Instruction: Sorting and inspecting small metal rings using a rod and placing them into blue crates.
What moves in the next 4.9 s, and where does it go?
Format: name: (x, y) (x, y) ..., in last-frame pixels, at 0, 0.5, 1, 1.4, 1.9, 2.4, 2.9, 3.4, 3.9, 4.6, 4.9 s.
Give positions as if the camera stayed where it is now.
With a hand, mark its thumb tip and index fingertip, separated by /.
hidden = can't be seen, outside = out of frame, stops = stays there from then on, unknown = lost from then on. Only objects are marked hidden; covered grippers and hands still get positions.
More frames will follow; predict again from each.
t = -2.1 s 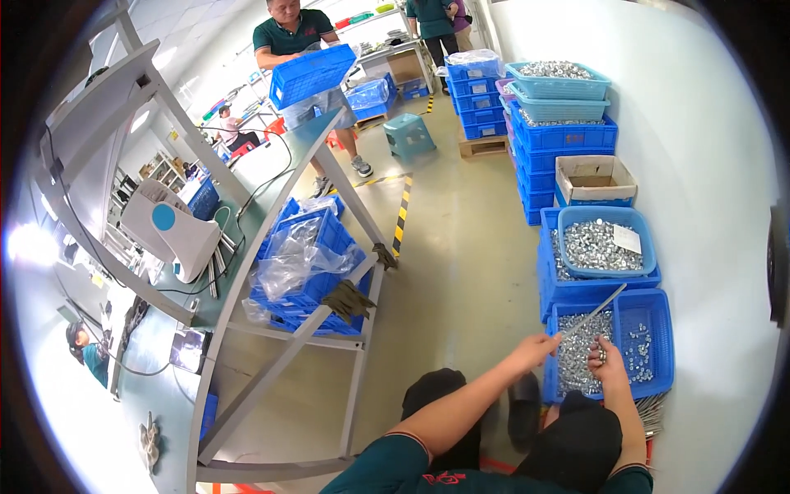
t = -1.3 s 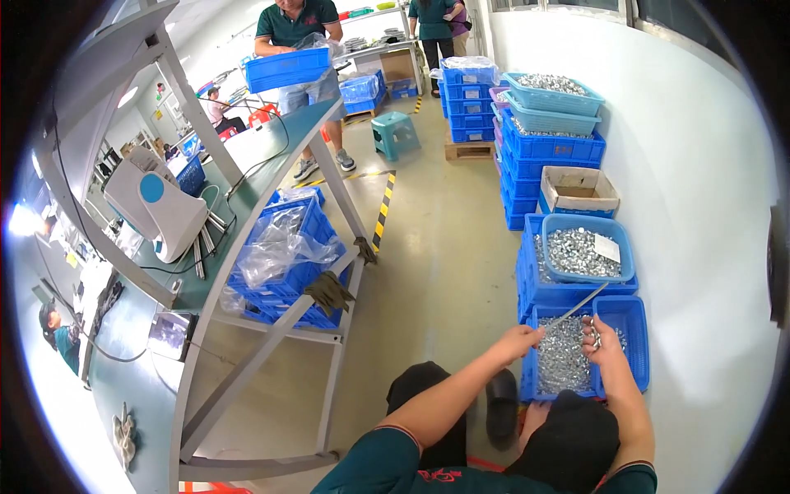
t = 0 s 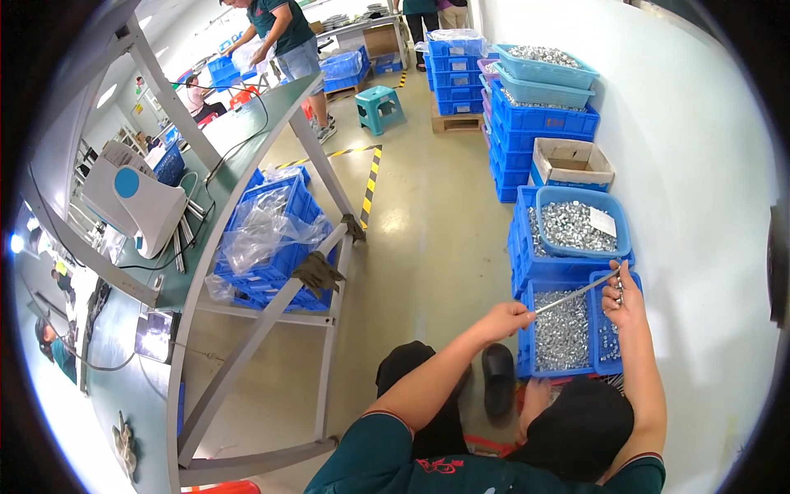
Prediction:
long thin metal rod: (574, 294) (574, 289) (566, 285) (571, 300) (575, 292) (579, 288) (586, 287) (589, 266) (581, 282) stops
handful of small metal rings: (618, 291) (598, 304) (611, 302) (618, 299) (623, 291) (624, 285) (627, 287) (614, 291) (616, 292) (616, 288) (623, 284)
left hand: (537, 314)/(527, 327) (539, 312)/(531, 328) (532, 308)/(523, 323) (533, 319)/(523, 332) (538, 309)/(533, 313) (541, 305)/(531, 316) (550, 306)/(540, 318) (554, 292)/(544, 306) (541, 303)/(530, 315) stops
right hand: (628, 263)/(614, 265) (593, 278)/(584, 282) (609, 276)/(603, 281) (624, 272)/(616, 274) (620, 265)/(618, 268) (623, 262)/(618, 263) (624, 262)/(619, 265) (613, 269)/(603, 275) (617, 274)/(612, 274) (617, 268)/(611, 270) (627, 261)/(620, 262)

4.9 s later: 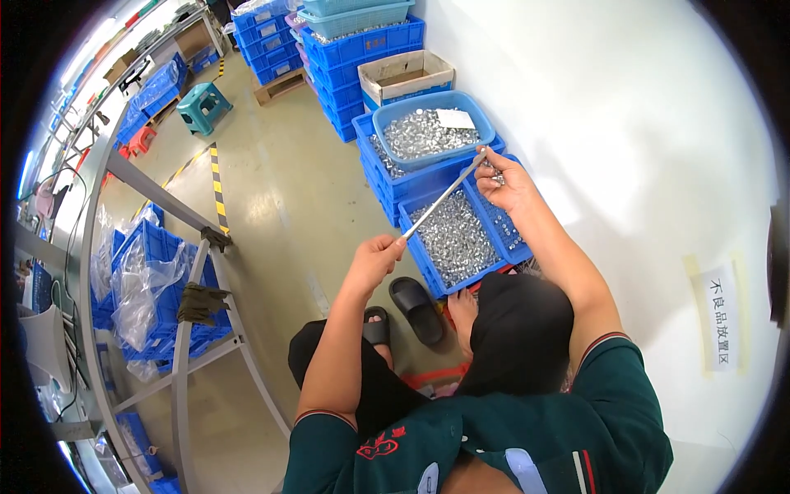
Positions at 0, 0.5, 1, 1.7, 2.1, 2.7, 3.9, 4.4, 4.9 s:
long thin metal rod: (442, 198) (439, 199) (435, 178) (440, 196) (440, 204) (438, 176) (435, 201) (429, 198) (435, 208)
handful of small metal rings: (495, 174) (500, 175) (482, 188) (495, 175) (497, 173) (492, 182) (493, 175) (489, 174) (482, 180)
left hand: (403, 238)/(397, 258) (402, 240)/(396, 259) (404, 225)/(399, 245) (401, 239)/(395, 257) (401, 241)/(395, 258) (406, 222)/(401, 242) (396, 243)/(391, 261) (390, 244)/(385, 263) (407, 254)/(403, 275)
right hand: (489, 148)/(481, 152) (488, 150)/(484, 153) (465, 171)/(457, 175) (492, 144)/(483, 156) (482, 157)/(481, 162) (476, 171)/(467, 167) (480, 146)/(475, 157) (470, 149)/(468, 154) (466, 155)/(465, 163)

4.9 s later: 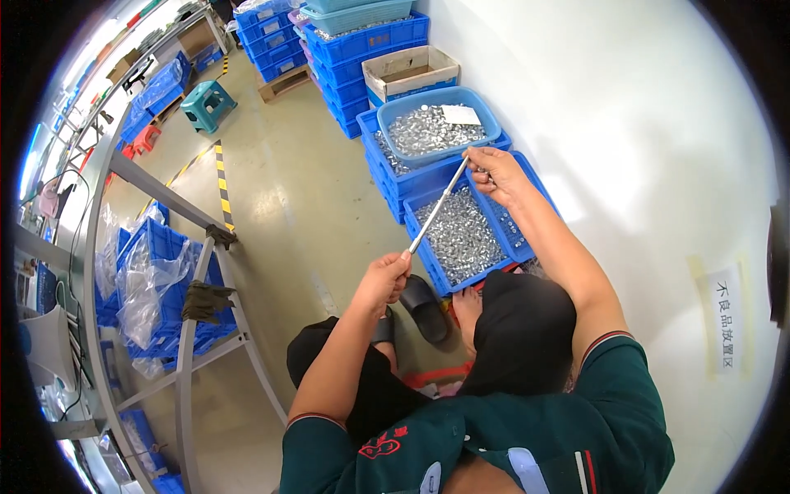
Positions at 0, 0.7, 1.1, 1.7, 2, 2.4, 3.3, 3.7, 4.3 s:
long thin metal rod: (438, 205) (407, 181) (407, 169) (435, 142) (450, 135) (453, 121) (415, 115) (441, 153) (469, 162)
handful of small metal rings: (486, 177) (468, 176) (467, 175) (473, 199) (482, 210) (490, 207) hidden hidden (525, 168)
left hand: (408, 252)/(404, 273) (378, 246)/(380, 270) (379, 236)/(381, 259) (419, 208)/(430, 219) (441, 204)/(447, 215) (449, 196)/(454, 205) (428, 192)/(434, 194) (447, 241)/(452, 246) (429, 213)/(432, 230)
right hand: (470, 150)/(470, 158) (456, 155)/(444, 162) (455, 155)/(439, 157) (456, 182)/(448, 184) (459, 197)/(453, 195) (465, 194)/(454, 191) (438, 185)/(431, 185) (467, 220)/(461, 217) (517, 139)/(505, 146)

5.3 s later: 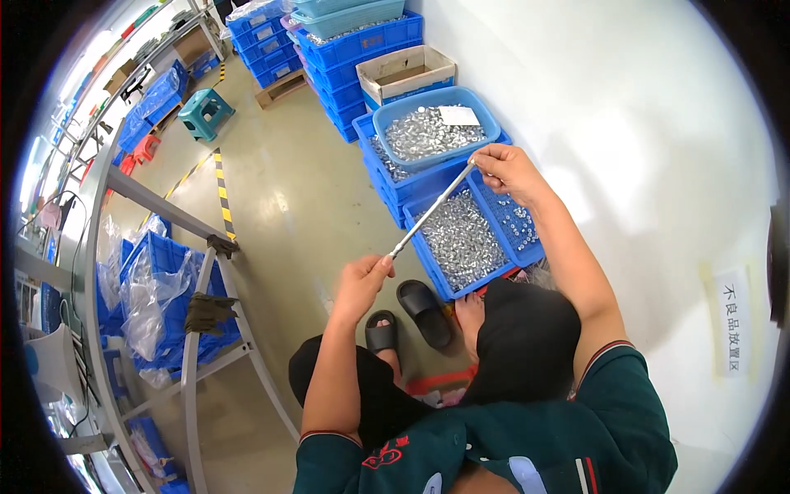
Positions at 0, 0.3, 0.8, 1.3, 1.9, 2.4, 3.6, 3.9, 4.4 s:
long thin metal rod: (432, 209) (434, 200) (428, 204) (411, 195) (413, 179) (424, 193) (397, 227) (418, 241) (428, 221)
handful of small metal rings: (496, 182) (487, 175) (484, 173) (485, 170) (482, 174) (488, 175) (454, 245) (485, 222) (494, 182)
left hand: (389, 259)/(389, 276) (396, 254)/(399, 274) (394, 263)/(396, 280) (373, 261)/(378, 282) (383, 250)/(389, 272) (389, 251)/(392, 274) (382, 283)/(391, 308) (390, 294)/(390, 312) (393, 269)/(392, 285)
right hand: (476, 160)/(474, 166) (473, 148)/(464, 153) (478, 137)/(470, 142) (474, 139)/(460, 147) (475, 136)/(462, 155) (472, 143)/(460, 151) (433, 222)/(426, 227) (472, 191)/(466, 196) (488, 152)/(476, 162)

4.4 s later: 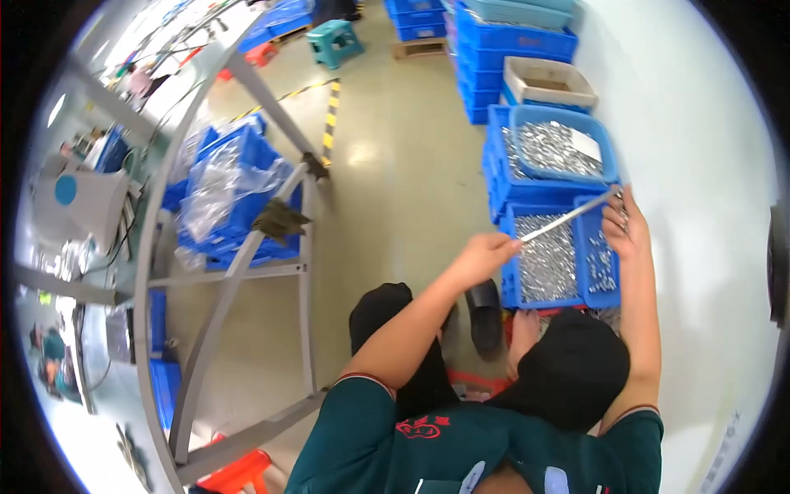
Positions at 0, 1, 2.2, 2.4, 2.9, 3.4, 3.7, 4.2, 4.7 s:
long thin metal rod: (565, 219) (580, 206) (561, 221) (559, 223) (571, 217) (578, 204) (581, 199) (574, 198) (573, 208)
handful of small metal rings: (623, 215) (598, 228) (621, 222) (621, 223) (627, 220) (595, 233) (619, 223) (607, 218) (623, 212)
left hand: (520, 245)/(509, 259) (540, 237)/(529, 248) (518, 239)/(507, 252) (516, 238)/(506, 249) (525, 234)/(509, 244) (538, 229)/(523, 244) (538, 226)/(524, 244) (530, 224)/(516, 244) (527, 229)/(510, 247)
right hand: (628, 188)/(617, 191) (589, 206)/(580, 207) (620, 193)/(614, 198) (618, 196)/(612, 198) (620, 193)/(617, 198) (585, 206)/(578, 211) (612, 199)/(603, 196) (600, 198)/(591, 197) (625, 182)/(614, 187)

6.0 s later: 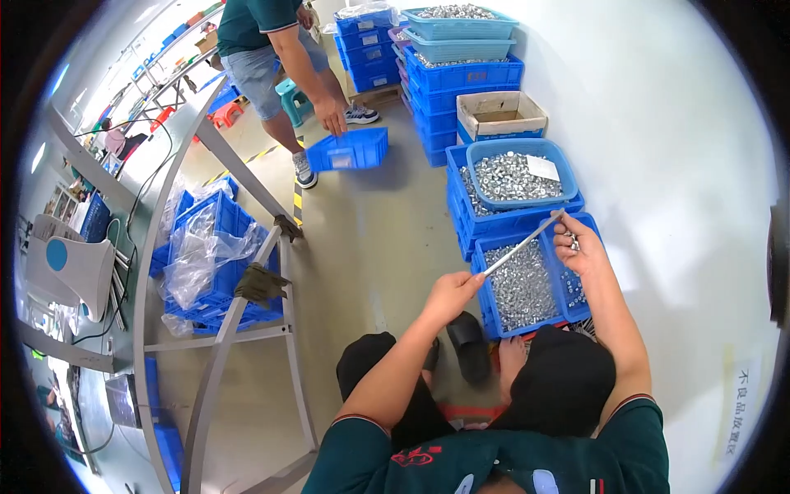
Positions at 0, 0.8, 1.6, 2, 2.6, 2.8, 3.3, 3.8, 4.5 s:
long thin metal rod: (521, 245) (526, 253) (512, 225) (523, 242) (523, 252) (517, 258) (514, 258) (515, 244) (494, 242)
handful of small metal rings: (573, 242) (588, 243) (548, 257) (571, 249) (573, 247) (572, 245) (571, 247) (548, 263) (532, 281)
left hand: (481, 276)/(470, 293) (481, 282)/(470, 297) (479, 264)/(473, 287) (482, 276)/(473, 297) (481, 282)/(471, 295) (478, 284)/(467, 297) (472, 285)/(463, 298) (476, 278)/(467, 292) (463, 275)/(456, 291)
right hand: (564, 215)/(554, 218) (578, 218)/(567, 221) (542, 236)/(535, 243) (563, 220)/(560, 233) (565, 221)/(560, 226) (567, 220)/(559, 221) (563, 219)/(560, 225) (530, 246)/(522, 245) (524, 265)/(523, 273)

